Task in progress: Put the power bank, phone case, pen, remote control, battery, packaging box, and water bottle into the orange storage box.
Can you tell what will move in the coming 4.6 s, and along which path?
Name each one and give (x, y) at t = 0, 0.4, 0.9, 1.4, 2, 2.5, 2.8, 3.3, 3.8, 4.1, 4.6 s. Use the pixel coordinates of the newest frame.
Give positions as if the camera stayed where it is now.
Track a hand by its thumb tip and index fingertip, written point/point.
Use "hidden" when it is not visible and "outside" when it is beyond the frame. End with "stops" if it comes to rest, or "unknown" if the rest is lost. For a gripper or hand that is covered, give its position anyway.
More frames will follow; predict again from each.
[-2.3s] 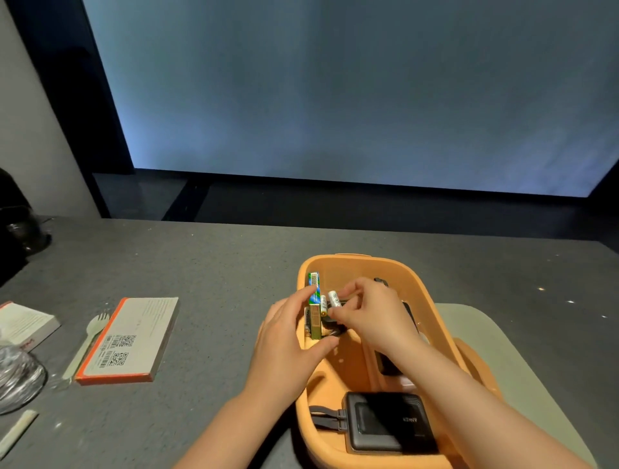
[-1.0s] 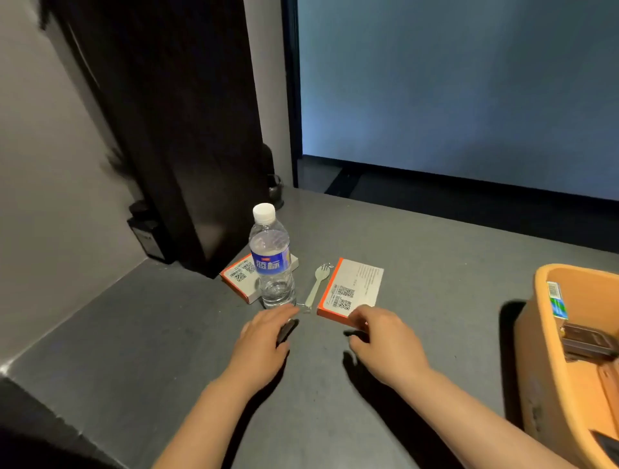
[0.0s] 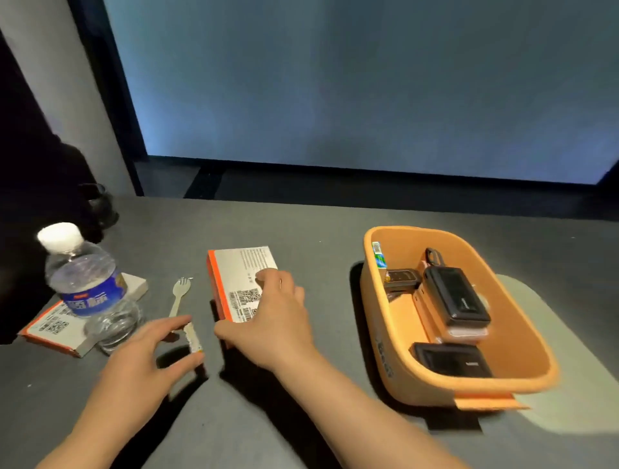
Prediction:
white and orange packaging box: (244, 282) (421, 272) (409, 298) (407, 324) (415, 307) (401, 304) (398, 303) (423, 307) (401, 289) (400, 292) (396, 280)
small white battery: (192, 337) (333, 310) (372, 294) (370, 299) (378, 301) (382, 303) (385, 302) (429, 290) (451, 262) (421, 250) hidden
left hand: (203, 363)/(196, 319) (342, 338)/(334, 296) (384, 317)/(371, 277) (382, 321)/(369, 283) (396, 325)/(376, 285) (400, 326)/(382, 286) (400, 325)/(386, 284) (442, 316)/(443, 276) (442, 329)/(419, 278) (422, 305)/(419, 276) (406, 295)/(411, 272)
right hand: (215, 327)/(253, 279) (411, 318)/(423, 257) (403, 340)/(411, 291) (405, 317)/(404, 291) (413, 290)/(418, 268) (385, 315)/(393, 281) (385, 308)/(396, 287) (425, 295)/(427, 288) (448, 266)/(451, 259) (420, 251)/(419, 245) (397, 266)/(395, 265)

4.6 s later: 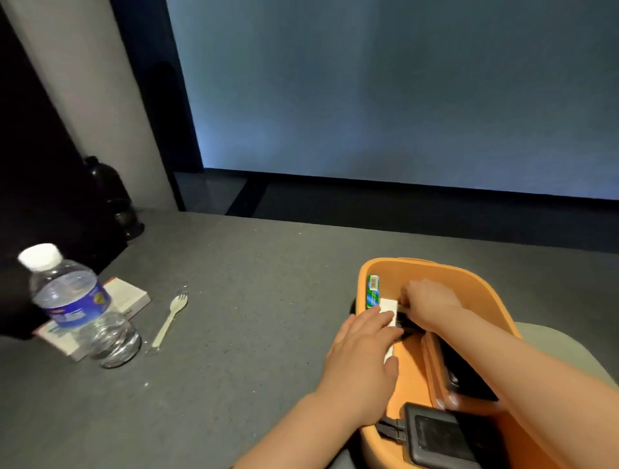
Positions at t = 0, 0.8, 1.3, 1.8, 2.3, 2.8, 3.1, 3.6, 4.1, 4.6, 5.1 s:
white and orange packaging box: (389, 324) hidden hidden (388, 350) (388, 350) (388, 350) (388, 350) (388, 350) (388, 350) (388, 342) (389, 341)
white and orange packaging box: (95, 316) (95, 316) (77, 320) (37, 380) (117, 388) (318, 337) (344, 308) (448, 300) (468, 328) (406, 350) (408, 344)
wrapped plastic fork: (169, 320) (169, 320) (181, 314) (206, 350) (260, 339) (426, 302) hidden hidden hidden hidden (465, 326)
left hand: (395, 346)/(407, 317) (59, 363)/(44, 334) (90, 329)/(71, 311) (46, 418)/outside (102, 467)/(56, 417) (313, 394)/(288, 339) (334, 350)/(312, 314) (462, 366)/(406, 296) (394, 362)/(397, 339) (395, 360)/(391, 329) (382, 354)/(391, 321)
right hand: (407, 303)/(405, 302) (170, 348)/(162, 327) (181, 329)/(184, 319) (206, 351)/(211, 330) (264, 343)/(263, 313) (445, 304)/(434, 293) (414, 286)/(410, 274) (460, 279)/(462, 260) (474, 304)/(488, 286) (397, 316)/(423, 302) (374, 360)/(402, 326)

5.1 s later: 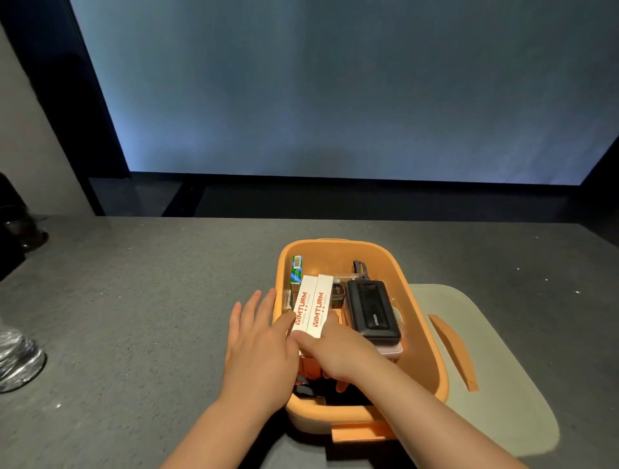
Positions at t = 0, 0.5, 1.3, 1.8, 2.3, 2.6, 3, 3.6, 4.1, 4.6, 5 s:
white and orange packaging box: (304, 311) (311, 314) (322, 296) (318, 310) (317, 319) (323, 315) (337, 334) (358, 371) stops
white and orange packaging box: (320, 311) (330, 303) (344, 291) (341, 297) (325, 377) (332, 374) (332, 374) (336, 345) (338, 322) (338, 330) (338, 328)
left hand: (292, 321)/(301, 292) (281, 325)/(286, 289) (281, 325)/(283, 288) (281, 325)/(284, 289) (284, 318)/(285, 292) (284, 320)/(286, 294) (283, 319)/(286, 293) (323, 325)/(329, 315) (325, 323)/(327, 300) (319, 325)/(330, 307) (315, 336)/(318, 323)
right hand: (290, 330)/(318, 299) (288, 318)/(344, 279) (319, 273)/(342, 246) (312, 289)/(341, 263) (315, 304)/(336, 283) (333, 304)/(348, 274) (340, 317)/(326, 292) (341, 363)/(312, 325) (330, 374)/(322, 309) (326, 377)/(312, 319) (365, 332)/(354, 316)

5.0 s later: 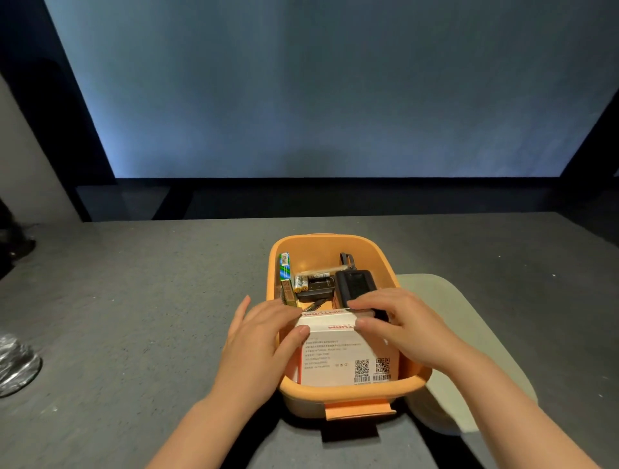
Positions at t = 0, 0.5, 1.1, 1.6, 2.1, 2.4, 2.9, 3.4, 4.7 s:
white and orange packaging box: (327, 313) (298, 324) stops
clear water bottle with blue label: (14, 364) (14, 364) outside (70, 279) (330, 213) (318, 264) (311, 283) (247, 340) (247, 340)
orange storage box: (346, 324) (346, 324) (346, 324) (346, 324) (346, 324) (346, 324) (346, 324) (346, 324) (276, 331)
left hand: (306, 323)/(309, 312) (236, 315)/(241, 299) outside (89, 320)/(70, 280) (270, 285)/(264, 258) (265, 295)/(259, 266) (278, 305)/(278, 281) (280, 308)/(281, 282) (242, 349)/(250, 310)
right hand: (353, 318)/(343, 303) (295, 307)/(285, 285) outside (61, 266)/(121, 225) (341, 199)/(371, 177) (316, 236)/(330, 241) (303, 270)/(318, 245) (350, 250)/(350, 236) (362, 296)/(365, 268)

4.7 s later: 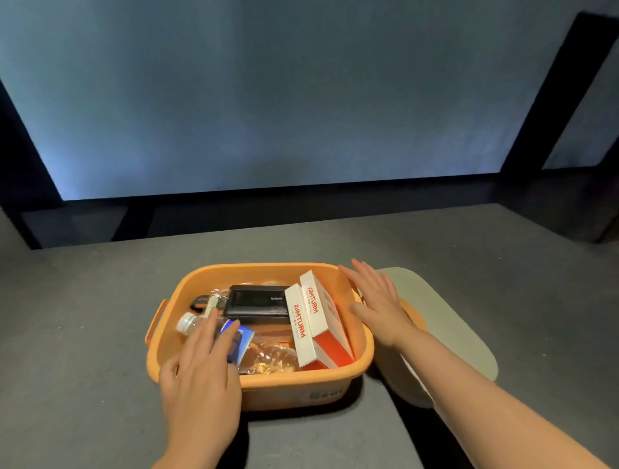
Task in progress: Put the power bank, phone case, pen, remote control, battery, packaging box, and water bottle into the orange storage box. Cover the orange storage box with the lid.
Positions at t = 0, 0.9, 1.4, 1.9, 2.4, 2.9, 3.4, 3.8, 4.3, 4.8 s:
orange storage box: (261, 334) (275, 394) stops
cream lid with orange handle: (426, 331) (424, 328) (373, 264) (269, 314) (254, 316) (261, 318) stops
left hand: (230, 355)/(234, 316) (335, 326)/(320, 293) (206, 334)/(194, 303) (212, 332)/(214, 294) (301, 274)/(298, 258) (315, 301)/(307, 275) (316, 301)/(309, 276) (270, 288)/(282, 271) (170, 330)/(142, 318) (173, 329)/(165, 315)
right hand: (338, 291)/(338, 266) (411, 315)/(409, 300) (381, 243)/(372, 223) (268, 295)/(255, 282) (300, 291)/(298, 258) (341, 313)/(345, 319) (345, 311)/(352, 327) (283, 315)/(285, 280) (210, 320)/(208, 290) (211, 319)/(209, 289)

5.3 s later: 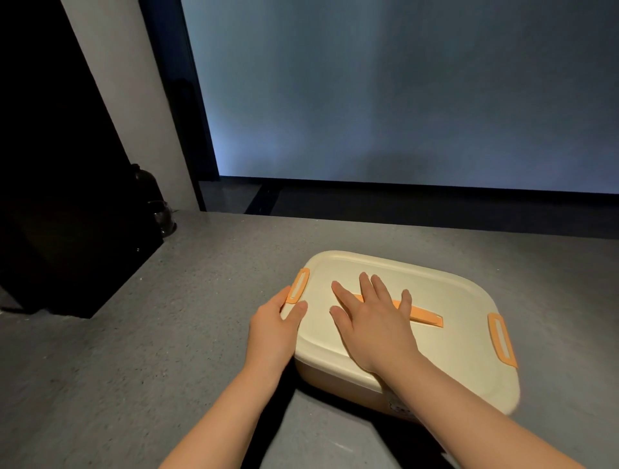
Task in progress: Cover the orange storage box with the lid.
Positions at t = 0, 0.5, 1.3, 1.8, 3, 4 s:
left hand: (303, 301)/(304, 284) (362, 334)/(352, 298) outside unknown
right hand: (336, 303)/(336, 277) (389, 339)/(380, 307) unknown

